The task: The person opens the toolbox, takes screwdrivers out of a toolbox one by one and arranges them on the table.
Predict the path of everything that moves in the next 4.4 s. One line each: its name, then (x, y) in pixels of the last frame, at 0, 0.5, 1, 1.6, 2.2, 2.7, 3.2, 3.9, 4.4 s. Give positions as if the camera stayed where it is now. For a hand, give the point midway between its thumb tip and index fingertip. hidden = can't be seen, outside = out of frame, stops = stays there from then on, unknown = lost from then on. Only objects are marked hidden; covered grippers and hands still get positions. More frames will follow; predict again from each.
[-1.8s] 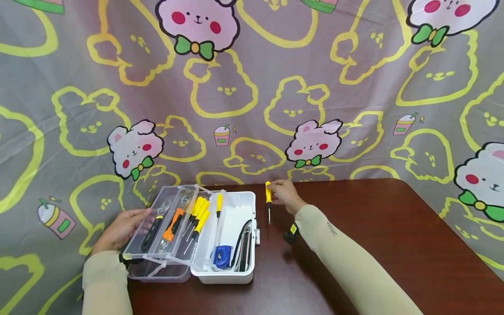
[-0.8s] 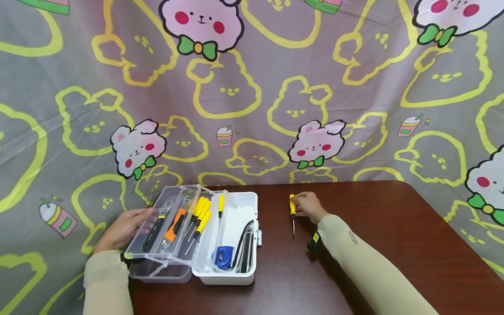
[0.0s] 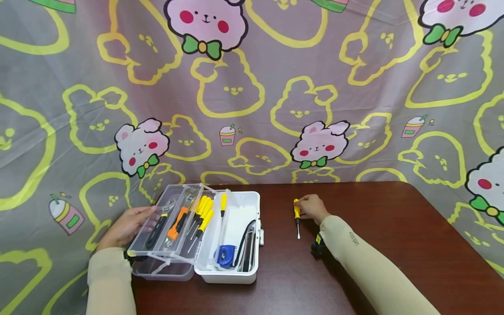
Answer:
right hand: (295, 204) (295, 206) (294, 208) (294, 204) (283, 193) (258, 189) (238, 189) (224, 197) (212, 198)

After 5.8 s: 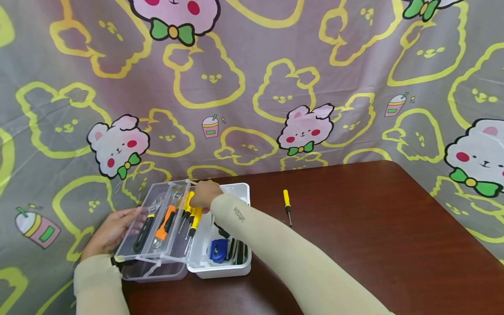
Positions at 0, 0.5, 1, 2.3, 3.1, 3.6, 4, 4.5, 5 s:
yellow-handled screwdriver: hidden (195, 214) (198, 212) (198, 197) (213, 190) (229, 186) (243, 184) (261, 185) (271, 187)
yellow-handled screwdriver: (194, 227) (199, 226) (206, 224) stops
right hand: (195, 205) (195, 205) (196, 201) (194, 184) (209, 176) (224, 173) (239, 171) (257, 172) (269, 174)

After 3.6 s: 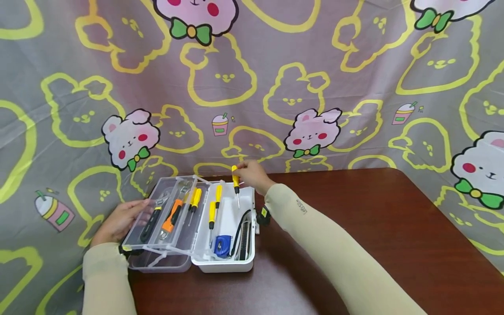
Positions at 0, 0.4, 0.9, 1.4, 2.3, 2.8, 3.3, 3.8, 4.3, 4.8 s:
yellow-handled screwdriver: (236, 184) (249, 182) (266, 185) (276, 188) (289, 196) (293, 200) (295, 203) stops
right hand: (232, 170) (246, 169) (264, 171) (275, 175) (288, 184) (292, 188) (294, 190) stops

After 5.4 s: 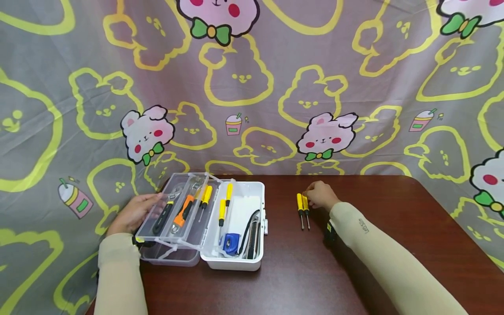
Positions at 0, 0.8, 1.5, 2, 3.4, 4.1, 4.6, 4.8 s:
right hand: (304, 194) (273, 188) (246, 182) (227, 183) (209, 193) (211, 196) (213, 194) (214, 193)

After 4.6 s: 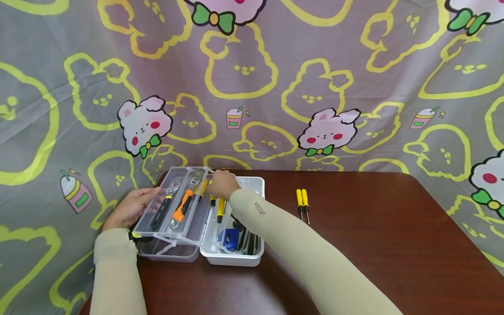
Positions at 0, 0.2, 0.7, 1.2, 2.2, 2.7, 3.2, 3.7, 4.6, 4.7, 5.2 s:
yellow-handled screwdriver: (213, 199) (213, 198) (214, 193) (218, 185) (234, 176) (241, 176) (249, 178) (258, 179) (272, 182) (273, 182) (281, 183)
right hand: (213, 190) (214, 189) (215, 184) (217, 177) (231, 162) (238, 162) (245, 164) (255, 165) (269, 168) (270, 169) (278, 170)

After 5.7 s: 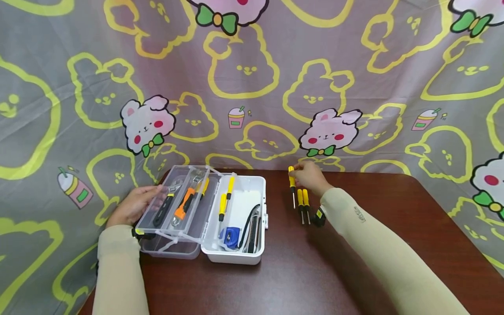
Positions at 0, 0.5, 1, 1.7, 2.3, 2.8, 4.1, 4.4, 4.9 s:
yellow-handled screwdriver: (292, 185) (300, 187) (305, 192) (311, 198) (313, 203) stops
right hand: (290, 172) (298, 175) (303, 179) (310, 185) (311, 190) (312, 193) stops

